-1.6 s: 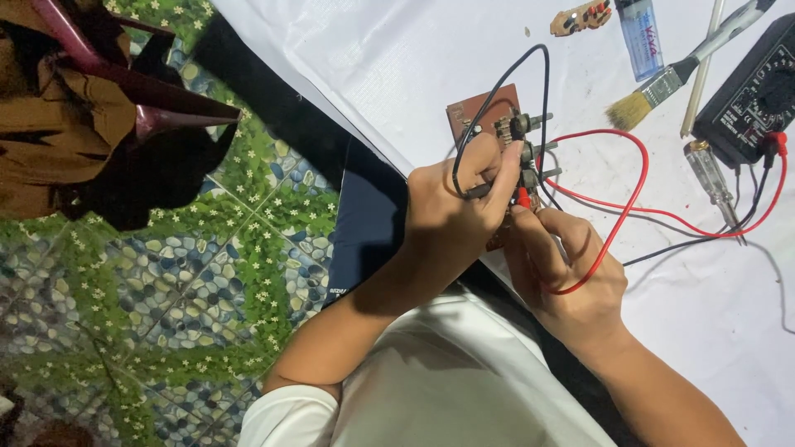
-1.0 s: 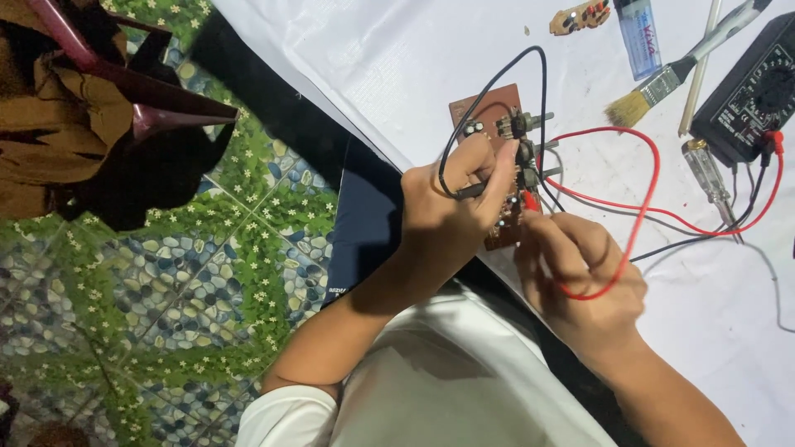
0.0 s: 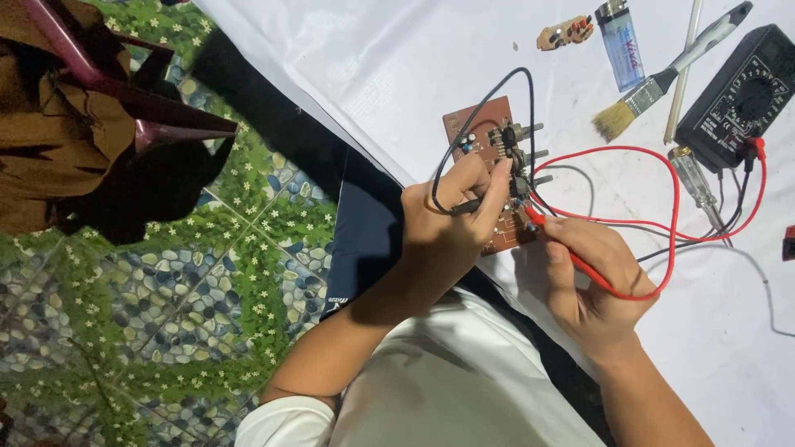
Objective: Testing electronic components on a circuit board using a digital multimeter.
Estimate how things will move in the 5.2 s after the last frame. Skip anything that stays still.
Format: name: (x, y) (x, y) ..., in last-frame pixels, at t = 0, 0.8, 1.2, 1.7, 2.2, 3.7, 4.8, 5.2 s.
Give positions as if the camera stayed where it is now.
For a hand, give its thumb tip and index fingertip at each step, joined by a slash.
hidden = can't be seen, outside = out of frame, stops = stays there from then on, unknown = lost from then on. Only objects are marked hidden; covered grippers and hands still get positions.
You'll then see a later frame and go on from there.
red multimeter probe: (568, 251) (556, 246) (554, 245) (556, 246) (554, 248) (549, 249) (564, 238) (564, 234)
black multimeter probe: (471, 206) (470, 207) (467, 207) (471, 205) (473, 205) (472, 203) (485, 200) (485, 199)
left hand: (506, 172)/(485, 201) (503, 173)/(485, 203) (499, 172)/(484, 205) (500, 167)/(483, 200) (500, 168)/(487, 194) (498, 167)/(491, 184) (503, 173)/(505, 160) (496, 172)/(504, 156)
right hand: (550, 242)/(556, 230) (538, 237)/(547, 224) (536, 235)/(543, 225) (540, 236)/(545, 224) (539, 234)/(547, 225) (535, 237)/(538, 227) (546, 228)/(552, 219) (547, 225)/(551, 216)

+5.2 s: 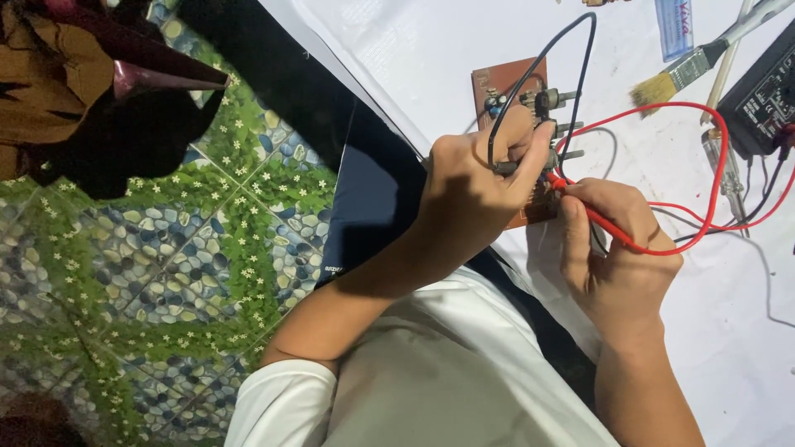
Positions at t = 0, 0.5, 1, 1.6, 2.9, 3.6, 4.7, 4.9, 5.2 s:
red multimeter probe: (590, 211) (591, 202) (593, 205) (605, 188) (634, 204) (593, 224) (579, 225) stops
black multimeter probe: (509, 168) (511, 167) (511, 169) (519, 169) (513, 166) (522, 185) (485, 201) (498, 207) (490, 207)
brown circuit board with three knobs: (519, 143) (519, 143) (519, 143) (519, 143) (519, 143) (520, 139) (544, 123) (537, 124) (537, 124)
left hand: (524, 138)/(537, 120) (525, 141)/(537, 120) (528, 143)/(541, 119) (545, 141)/(552, 119) (547, 138)/(544, 130) (534, 151)/(548, 132) (533, 160)/(508, 195) (544, 174)/(512, 199) (536, 169)/(513, 193)
right hand: (572, 201)/(579, 190) (572, 187)/(584, 180) (570, 191)/(578, 186) (590, 173)/(596, 170) (615, 184)/(616, 187) (578, 213)/(586, 205) (551, 218)/(571, 208) stops

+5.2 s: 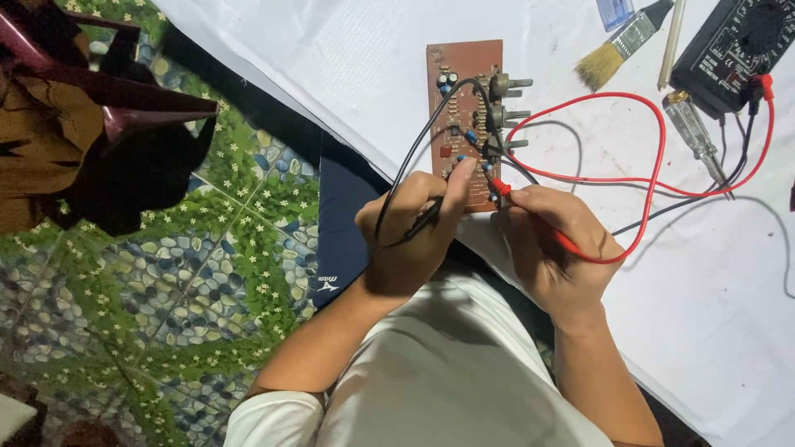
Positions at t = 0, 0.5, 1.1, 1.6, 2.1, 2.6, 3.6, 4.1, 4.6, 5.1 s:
red multimeter probe: (537, 217) (536, 217) (536, 215) (535, 216) (535, 216) (536, 217) (529, 227) stops
black multimeter probe: (430, 215) (427, 216) (432, 214) (421, 209) (423, 212) (419, 214) (412, 218) (411, 220) (407, 216) (399, 226)
left hand: (469, 171)/(452, 198) (464, 169)/(448, 206) (475, 175)/(444, 196) (462, 167)/(445, 197) (464, 171)/(455, 189) (459, 175)/(442, 200) (452, 171)/(435, 213) (444, 171)/(425, 218) (443, 167)/(423, 212) (442, 180)/(421, 229)
right hand: (514, 209)/(523, 200) (514, 209)/(521, 199) (512, 207)/(521, 197) (511, 207)/(520, 196) (513, 208)/(520, 195) (514, 209)/(520, 196) (509, 222)/(510, 209) (498, 222)/(503, 208) (499, 221)/(503, 206) (504, 225)/(505, 213)

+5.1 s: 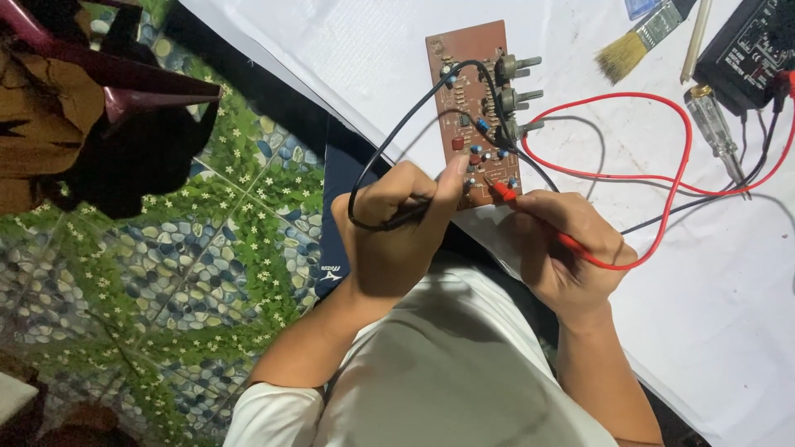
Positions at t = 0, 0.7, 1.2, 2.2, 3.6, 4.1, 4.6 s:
red multimeter probe: (543, 222) (544, 224) (552, 225) (582, 221) (590, 217) (629, 111) (538, 82)
black multimeter probe: (414, 214) (415, 216) (415, 217) (455, 207) (406, 180) (382, 119) (395, 118)
left hand: (461, 167)/(437, 218) (462, 171)/(436, 215) (462, 174)/(438, 218) (501, 166)/(472, 209) (463, 134)/(452, 161) (422, 58)/(417, 98) (432, 58)/(424, 107)
right hand: (519, 218)/(522, 205) (522, 218)/(520, 212) (533, 213)/(533, 209) (571, 204)/(573, 202) (580, 205)/(585, 198) (602, 113)/(617, 95) (520, 74)/(520, 69)

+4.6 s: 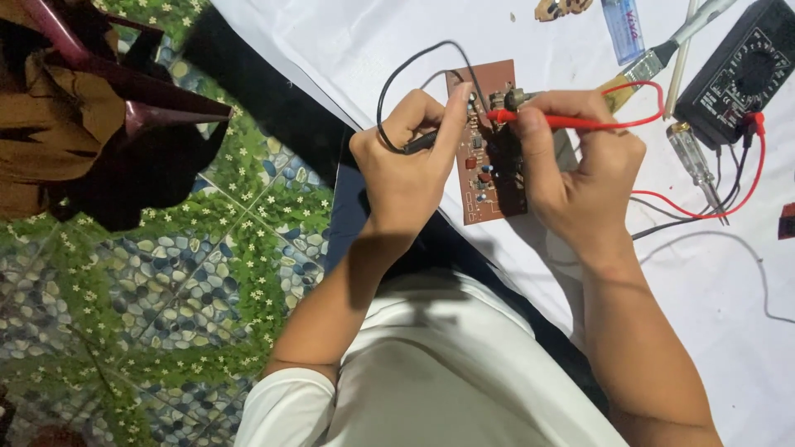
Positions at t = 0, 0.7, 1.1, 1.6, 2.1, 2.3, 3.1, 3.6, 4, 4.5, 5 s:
red multimeter probe: (547, 119) (536, 128) (540, 129) (539, 128) (541, 134) (535, 137) (538, 138) (542, 140) (539, 140) (552, 149) (545, 148)
black multimeter probe: (426, 142) (422, 138) (422, 140) (423, 139) (425, 145) (427, 144) (426, 148) (423, 150) (424, 150) (420, 163) (424, 163)
left hand: (463, 94)/(451, 134) (459, 93)/(450, 130) (456, 92)/(446, 135) (457, 90)/(444, 136) (460, 96)/(446, 140) (461, 96)/(446, 141) (462, 102)/(448, 145) (461, 105)/(446, 145) (461, 104)/(445, 146) (459, 117)/(445, 160) (464, 121)/(452, 163)
right hand: (532, 111)/(531, 108) (521, 118)/(523, 116) (522, 119)/(524, 116) (524, 119)/(526, 116) (527, 124)/(528, 122) (520, 127)/(522, 125) (524, 125)/(527, 125) (528, 129)/(528, 127) (525, 127)/(526, 127) (537, 137)/(536, 137) (532, 138)/(532, 136)

